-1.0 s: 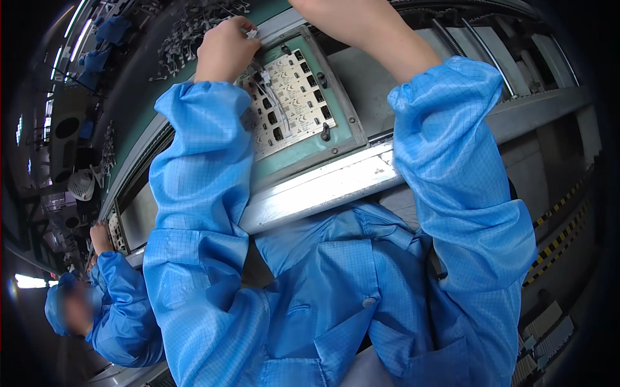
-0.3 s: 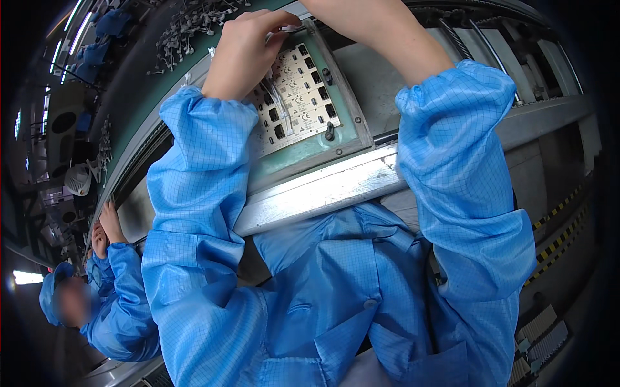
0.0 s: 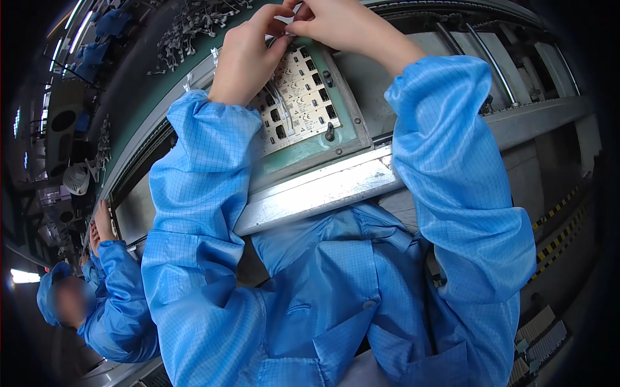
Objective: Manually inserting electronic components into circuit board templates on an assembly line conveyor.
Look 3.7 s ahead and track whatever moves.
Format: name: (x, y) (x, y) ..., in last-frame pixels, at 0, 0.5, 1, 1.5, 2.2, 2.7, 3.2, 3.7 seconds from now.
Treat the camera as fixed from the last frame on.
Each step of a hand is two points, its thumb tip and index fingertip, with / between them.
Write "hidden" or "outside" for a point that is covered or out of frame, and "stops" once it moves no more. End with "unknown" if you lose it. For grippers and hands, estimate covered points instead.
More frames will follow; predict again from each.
gray cable with white connectors: (289, 26) (270, 42) (273, 43) (280, 43) (266, 52) stops
left hand: (291, 33)/(294, 14) (270, 35)/(265, 23) (275, 51)/(265, 44) (280, 52)/(273, 42) (232, 54)/(217, 45) (233, 50)/(233, 39) (263, 59)/(268, 48) (246, 56)/(251, 44)
right hand: (291, 19)/(293, 15) (296, 25)/(297, 23) (309, 29)/(306, 33) (309, 28)/(299, 31) (312, 30)/(307, 35) (309, 18)/(301, 24) stops

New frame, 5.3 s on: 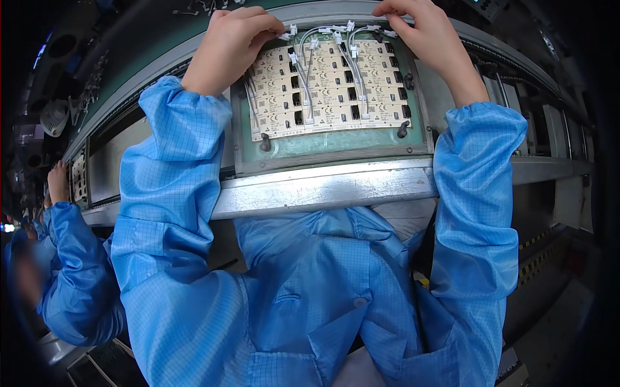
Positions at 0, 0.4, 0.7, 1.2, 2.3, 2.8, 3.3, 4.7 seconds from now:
left hand: (269, 32)/(279, 27) (269, 41)/(289, 29) (277, 53)/(300, 39) (262, 79)/(274, 70) (279, 75)/(288, 64) (263, 41)/(276, 21) (284, 49)/(289, 38) (248, 37)/(257, 9)
right hand: (395, 16)/(386, 14) (402, 20)/(393, 16) (381, 39)/(369, 32) (405, 62)/(385, 53) (363, 77)/(343, 74) (321, 40)/(313, 38) (352, 25)/(333, 21) (267, 79)/(250, 36)

